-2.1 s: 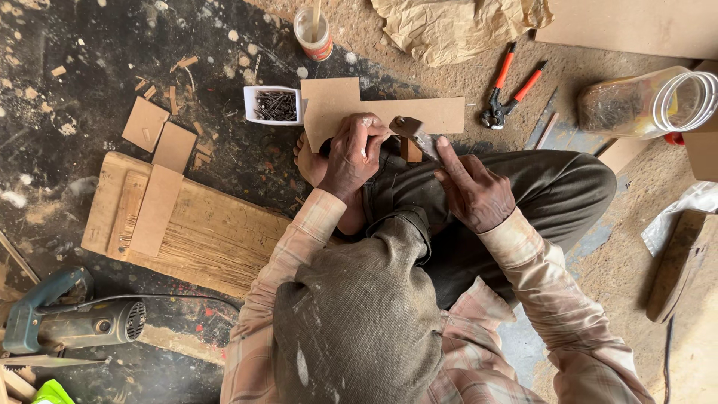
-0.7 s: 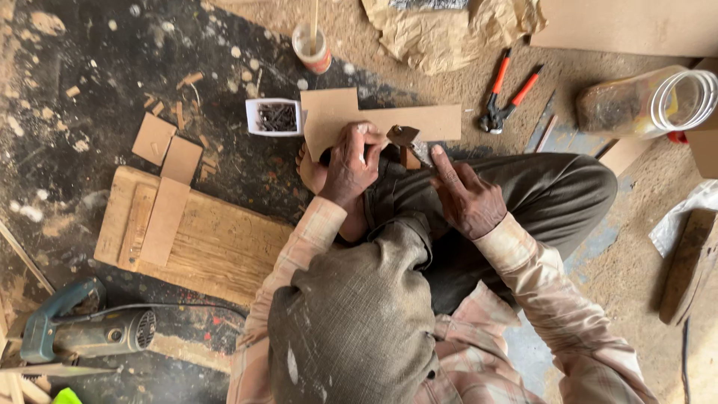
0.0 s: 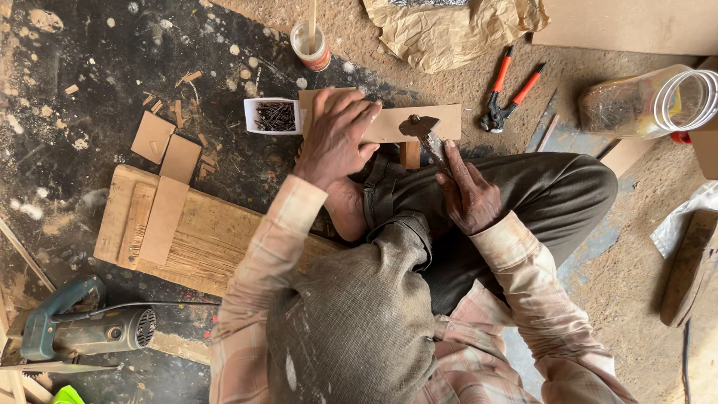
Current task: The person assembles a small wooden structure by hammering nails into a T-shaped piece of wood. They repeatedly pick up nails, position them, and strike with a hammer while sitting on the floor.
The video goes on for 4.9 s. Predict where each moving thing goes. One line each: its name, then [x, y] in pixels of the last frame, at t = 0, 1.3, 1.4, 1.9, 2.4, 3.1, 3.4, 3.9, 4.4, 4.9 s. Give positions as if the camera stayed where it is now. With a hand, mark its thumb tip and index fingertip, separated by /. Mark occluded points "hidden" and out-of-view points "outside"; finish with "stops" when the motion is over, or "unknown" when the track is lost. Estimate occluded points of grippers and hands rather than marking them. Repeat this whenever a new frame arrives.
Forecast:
hammer: [429, 139] [416, 150] [405, 147] [415, 145] [403, 141] [494, 95] [481, 97] [485, 90] [500, 85] [499, 87]
left hand: [379, 148]/[377, 102] [368, 154]/[376, 117] [368, 152]/[375, 117] [372, 153]/[372, 118] [371, 149]/[374, 112] [333, 131]/[307, 83] [332, 157]/[310, 118] [333, 150]/[310, 125] [347, 149]/[322, 130] [342, 154]/[323, 137]
right hand: [440, 178]/[451, 142] [431, 181]/[430, 150] [433, 183]/[428, 151] [432, 179]/[436, 148] [434, 176]/[426, 145] [456, 136]/[513, 96] [454, 134]/[504, 94] [460, 126]/[508, 90] [469, 119]/[517, 85] [469, 119]/[516, 86]

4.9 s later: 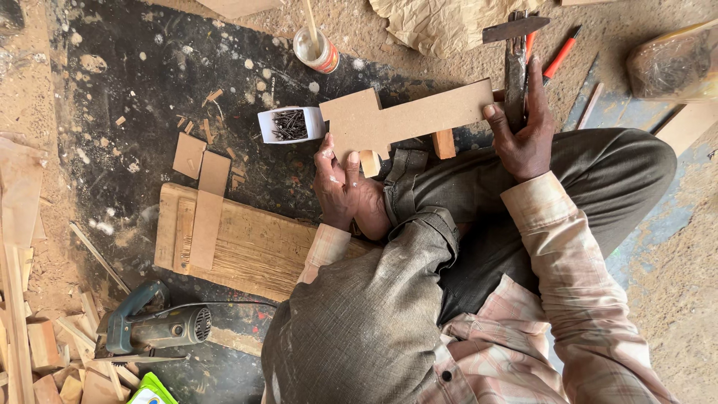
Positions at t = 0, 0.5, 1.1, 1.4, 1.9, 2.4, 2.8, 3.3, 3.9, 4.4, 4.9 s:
hammer: [515, 67] [518, 63] [522, 62] [526, 56] [525, 60] [522, 60] [516, 63] stops
T-shaped wooden structure: [399, 120] [408, 117] [423, 109] [432, 101] [427, 107] [405, 120] [398, 124] stops
left hand: [354, 157]/[335, 141] [351, 154]/[327, 137] outside outside outside [384, 32]/[386, 21] [334, 147]/[326, 134] [344, 148]/[329, 136] stops

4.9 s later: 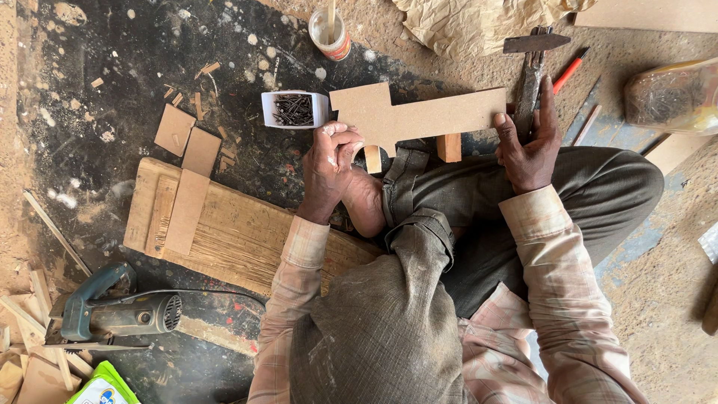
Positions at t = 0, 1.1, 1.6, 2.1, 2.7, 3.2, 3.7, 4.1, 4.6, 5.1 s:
hammer: [532, 79] [390, 152] [390, 149] [387, 151] [382, 156] [425, 128] [432, 120] [432, 127] [423, 133] [397, 141]
T-shaped wooden structure: [411, 119] [401, 123] [401, 121] [404, 122] [404, 123] [397, 125] [408, 122] stops
left hand: [355, 139]/[344, 129] [354, 143]/[343, 134] [351, 140]/[342, 133] [355, 142]/[344, 135] [355, 144]/[343, 133] [352, 157]/[309, 115] [356, 158]/[342, 122] stops
right hand: [497, 116]/[547, 77] [413, 183]/[410, 142] [412, 183]/[410, 141] [414, 182]/[409, 145] [413, 184]/[404, 146] [438, 164]/[448, 125] [440, 159]/[454, 120] [439, 164]/[452, 123] [432, 168]/[443, 129] [417, 175]/[419, 134]

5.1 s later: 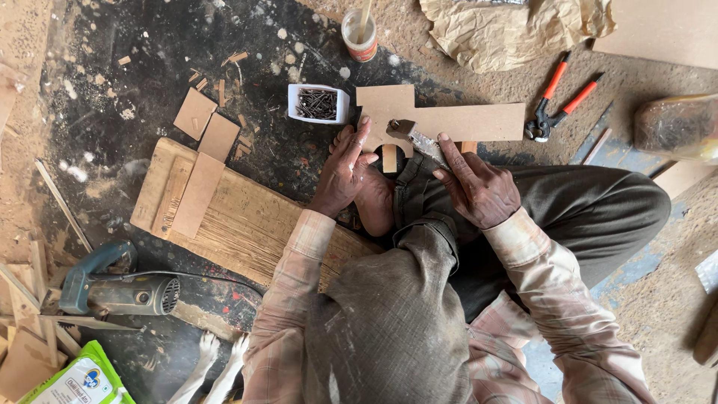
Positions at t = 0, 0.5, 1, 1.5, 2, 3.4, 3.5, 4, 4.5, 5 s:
hammer: [420, 140] [410, 143] [414, 139] [411, 147] [404, 146] [439, 120] [438, 119] [418, 139] [402, 147] [404, 146]
left hand: [371, 155]/[366, 120] [374, 156]/[366, 120] [369, 156]/[366, 120] [371, 157]/[367, 121] [368, 156]/[366, 118] [371, 144]/[350, 102] [371, 141]/[352, 101] [372, 142]/[367, 113] [371, 141]/[367, 119] [371, 142]/[367, 122]
right hand: [435, 175]/[443, 134] [431, 178]/[434, 135] [435, 173]/[438, 131] [432, 178]/[431, 136] [433, 181]/[426, 142] [449, 156]/[461, 118] [448, 154]/[461, 116] [435, 172]/[442, 131] [432, 179]/[425, 141] [433, 179]/[426, 138]

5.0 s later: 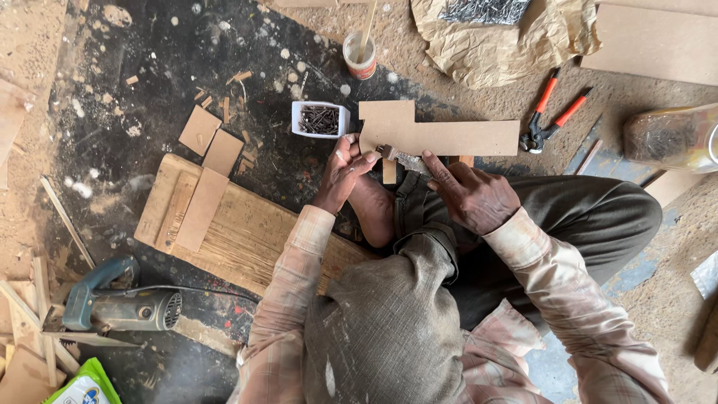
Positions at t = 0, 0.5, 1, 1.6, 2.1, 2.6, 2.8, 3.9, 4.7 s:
hammer: [405, 159] [406, 157] [409, 156] [407, 158] [459, 128] [457, 132] [479, 116] [510, 103] [508, 106]
T-shaped wooden structure: [430, 137] [430, 137] [430, 136] [430, 137] [428, 139] [429, 139] [431, 137] [449, 129] [450, 129]
left hand: [372, 156]/[368, 136] [372, 156]/[367, 137] [373, 155]/[365, 135] [372, 155]/[365, 136] [372, 155]/[365, 135] [373, 156]/[364, 136] [373, 155]/[363, 135] [458, 8]/outside outside
right hand: [433, 190]/[427, 152] [434, 189]/[427, 150] [436, 188]/[431, 149] [435, 188]/[429, 148] [470, 165]/[484, 123] [468, 168]/[486, 124] [467, 157]/[511, 108] [477, 148]/[546, 103] [479, 148]/[543, 102]

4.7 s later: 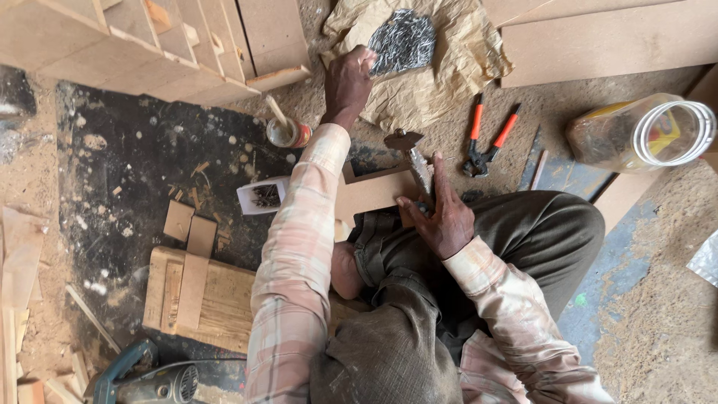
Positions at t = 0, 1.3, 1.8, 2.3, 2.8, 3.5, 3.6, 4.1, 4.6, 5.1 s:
hammer: [415, 160] [410, 163] [412, 162] [412, 161] [409, 163] [319, 231] [319, 231] [320, 230] [323, 228] [331, 227]
T-shaped wooden structure: [366, 193] [347, 205] [347, 204] [348, 203] [346, 205] stops
left hand: [368, 50]/[378, 46] [303, 223]/[296, 216] [304, 221]/[297, 218] [305, 221]/[297, 217] [306, 222]/[296, 221] [307, 224]/[293, 220] [307, 225]/[292, 221] [309, 223]/[294, 221] [307, 226]/[294, 221] [299, 225]/[279, 213]
right hand: [400, 202]/[444, 151] [393, 205]/[433, 156] [394, 204]/[433, 155] [396, 204]/[435, 156] [396, 203]/[432, 158] [356, 257]/[329, 231] [352, 257]/[325, 233] [359, 254]/[331, 234] [366, 253]/[337, 230] [362, 256]/[341, 231]

